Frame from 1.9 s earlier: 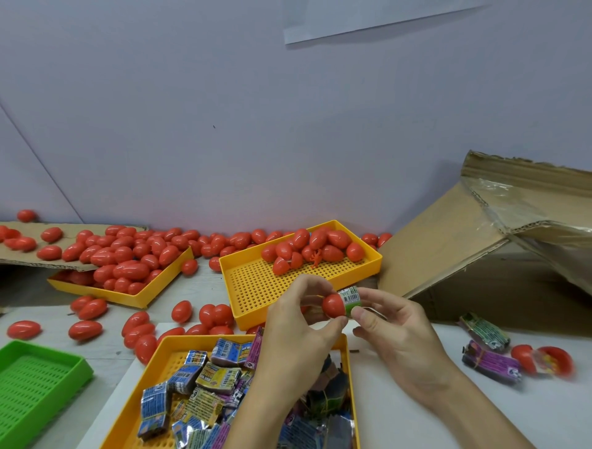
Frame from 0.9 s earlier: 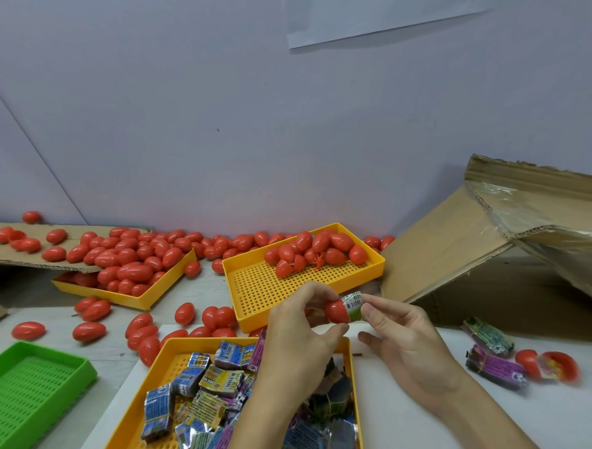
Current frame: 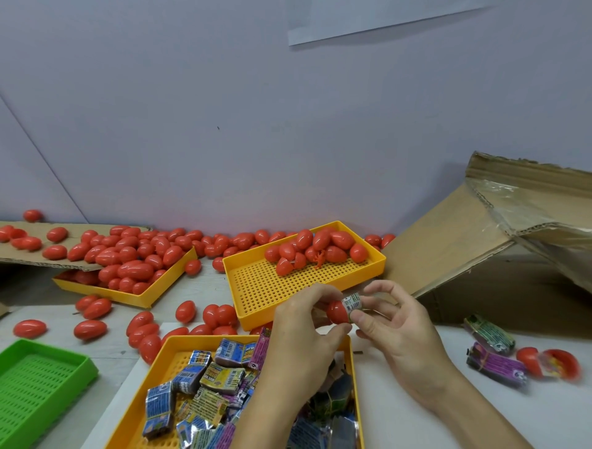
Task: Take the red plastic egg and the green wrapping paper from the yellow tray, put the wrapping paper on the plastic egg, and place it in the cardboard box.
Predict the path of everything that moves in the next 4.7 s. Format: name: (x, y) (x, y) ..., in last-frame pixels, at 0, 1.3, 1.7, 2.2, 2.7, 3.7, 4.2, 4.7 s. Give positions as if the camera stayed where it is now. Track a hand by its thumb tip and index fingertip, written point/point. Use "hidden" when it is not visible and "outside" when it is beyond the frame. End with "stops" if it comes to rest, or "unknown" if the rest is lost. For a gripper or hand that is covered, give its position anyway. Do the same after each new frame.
green printed wrapper sleeve: (352, 305) (348, 293) (344, 299) (344, 298) (348, 295) (349, 302) stops
left hand: (352, 322)/(349, 297) (352, 298)/(350, 296) (359, 301)/(358, 312) (357, 302)/(360, 302) (358, 302)/(357, 305) (341, 289)/(356, 297) (347, 294)/(354, 310) (347, 297)/(355, 302)
right hand: (352, 318)/(359, 292) (335, 314)/(346, 279) (339, 323)/(340, 284) (338, 321)/(341, 281) (340, 317)/(348, 278) (335, 321)/(343, 282) (346, 323)/(342, 288) (350, 321)/(341, 287)

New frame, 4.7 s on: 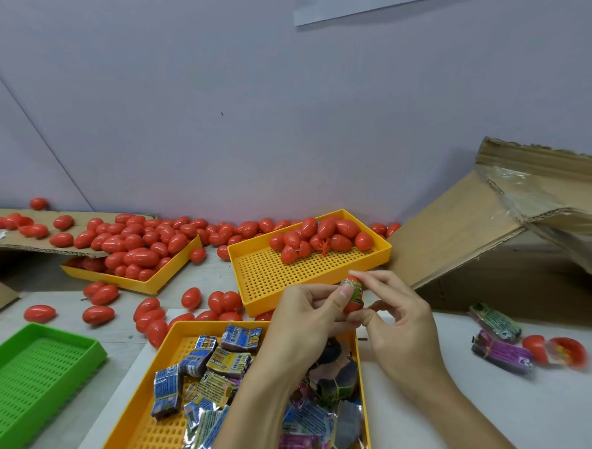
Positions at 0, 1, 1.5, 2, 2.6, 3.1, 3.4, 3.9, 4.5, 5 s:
red plastic egg: (352, 295) (358, 286) (357, 286) (352, 288) (346, 284) (348, 286) (350, 286) (340, 274) (318, 269) (330, 276)
green printed wrapper sleeve: (353, 291) (360, 281) (359, 281) (356, 289) (350, 287) (350, 287) (352, 285) (341, 274) (318, 266) (331, 267)
left hand: (353, 284)/(361, 289) (339, 288)/(349, 287) (344, 283)/(347, 293) (351, 276)/(354, 279) (343, 272)/(357, 283) (346, 269)/(367, 278) (344, 273)/(354, 268) (337, 269)/(344, 248) (309, 258)/(330, 244) (336, 257)/(333, 253)
right hand: (355, 308)/(346, 274) (353, 301)/(360, 265) (353, 303)/(356, 268) (345, 307)/(345, 270) (339, 309)/(350, 258) (343, 302)/(347, 259) (350, 299)/(346, 262) (388, 284)/(371, 258) stops

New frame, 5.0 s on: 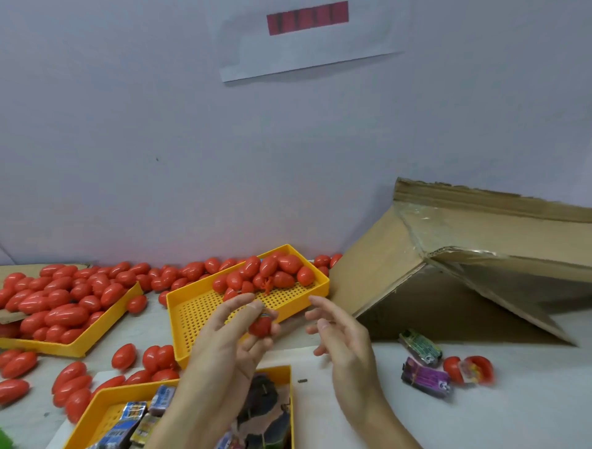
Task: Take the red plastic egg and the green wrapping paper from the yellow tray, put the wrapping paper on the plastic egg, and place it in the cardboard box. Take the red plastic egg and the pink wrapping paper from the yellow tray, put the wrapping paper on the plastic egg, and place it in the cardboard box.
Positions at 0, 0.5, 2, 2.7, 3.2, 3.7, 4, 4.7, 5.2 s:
red plastic egg: (260, 323) (465, 222) hidden hidden hidden hidden hidden hidden hidden
green printed wrapper sleeve: (261, 314) (459, 220) hidden hidden hidden hidden hidden hidden hidden
red plastic egg: (268, 267) (268, 267) hidden (250, 334) (275, 332) (270, 335) (272, 336) (295, 327) (296, 326)
pink printed wrapper sleeve: hidden hidden hidden hidden hidden hidden hidden (228, 409) (217, 351)
left hand: (263, 304)/(264, 298) (425, 167)/(410, 191) (272, 260)/(270, 253) (262, 324)/(260, 319) (275, 329)/(279, 319) (267, 331)/(277, 315) (287, 335)/(282, 324) (234, 404)/(226, 396) (207, 341)/(210, 327)
right hand: (322, 322)/(307, 298) (313, 320)/(300, 306) (314, 325)/(297, 317) (297, 340)/(287, 319) (279, 349)/(280, 327) (273, 361)/(281, 330) (263, 364)/(271, 319) (292, 338)/(294, 314) (292, 336)/(294, 314)

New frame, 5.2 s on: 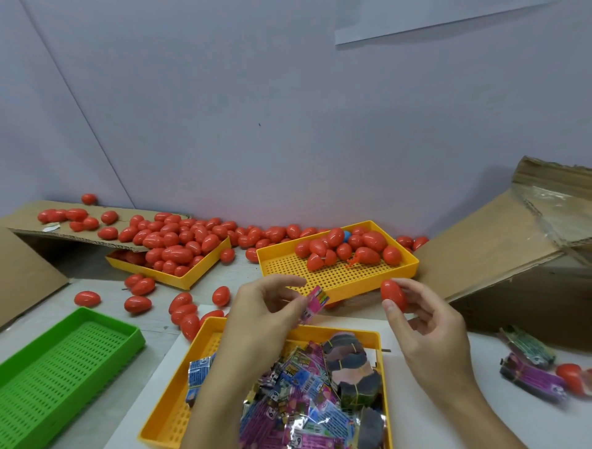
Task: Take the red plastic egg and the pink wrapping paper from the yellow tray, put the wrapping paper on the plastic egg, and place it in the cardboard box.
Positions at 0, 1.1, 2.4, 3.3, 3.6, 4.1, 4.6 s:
red plastic egg: (393, 295) (376, 307) (390, 301) (373, 314) stops
pink printed wrapper sleeve: (314, 304) (349, 296) (352, 298) (349, 312) (345, 307) stops
left hand: (304, 293)/(309, 282) (342, 290)/(348, 298) (347, 297)/(354, 291) (342, 310)/(353, 308) (342, 298)/(365, 308) (338, 291)/(357, 311) (334, 303)/(357, 312)
right hand: (387, 305)/(390, 284) (369, 320)/(374, 294) (390, 311)/(387, 290) (370, 324)/(367, 305) (362, 328)/(364, 305) (368, 322)/(369, 303) (365, 322)/(368, 307)

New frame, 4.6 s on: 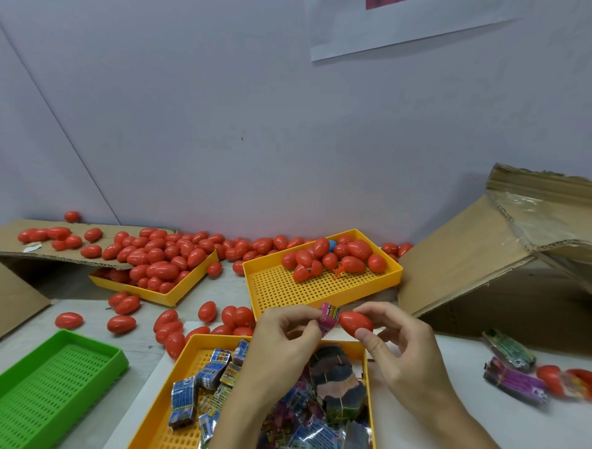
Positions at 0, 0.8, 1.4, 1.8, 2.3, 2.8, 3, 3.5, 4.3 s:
pink printed wrapper sleeve: (328, 318) (333, 324) (333, 323) (334, 324) (334, 317) (332, 309) (334, 313) (335, 320) (344, 311)
left hand: (318, 315)/(340, 323) (330, 310)/(337, 339) (336, 320)/(342, 322) (338, 329)/(337, 327) (331, 315)/(340, 315) (334, 318)/(339, 318) (335, 321)/(342, 322) (339, 329)/(321, 318) (355, 324)/(354, 303)
right hand: (350, 333)/(351, 318) (352, 341)/(349, 315) (350, 342)/(350, 315) (351, 343)/(350, 319) (352, 337)/(351, 316) (354, 333)/(353, 313) (355, 333)/(354, 312) (354, 336)/(352, 315) (360, 327)/(354, 307)

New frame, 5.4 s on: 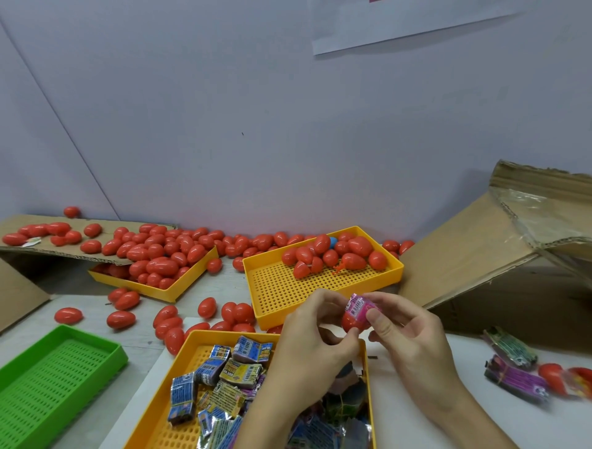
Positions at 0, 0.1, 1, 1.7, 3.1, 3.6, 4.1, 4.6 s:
pink printed wrapper sleeve: (359, 310) (363, 312) (364, 312) (360, 314) (345, 309) (353, 305) (352, 306) (355, 309)
left hand: (362, 327)/(355, 307) (359, 325)/(360, 307) (351, 320)/(355, 309) (349, 318)/(356, 308) (357, 304)/(366, 316) (359, 303)/(367, 306) (359, 305)/(369, 310) (348, 301)/(364, 318)
right hand: (370, 315)/(361, 295) (368, 318)/(359, 296) (370, 324)/(362, 296) (363, 327)/(353, 305) (336, 342)/(343, 297) (344, 330)/(352, 291) (348, 327)/(352, 290) (349, 331)/(356, 288)

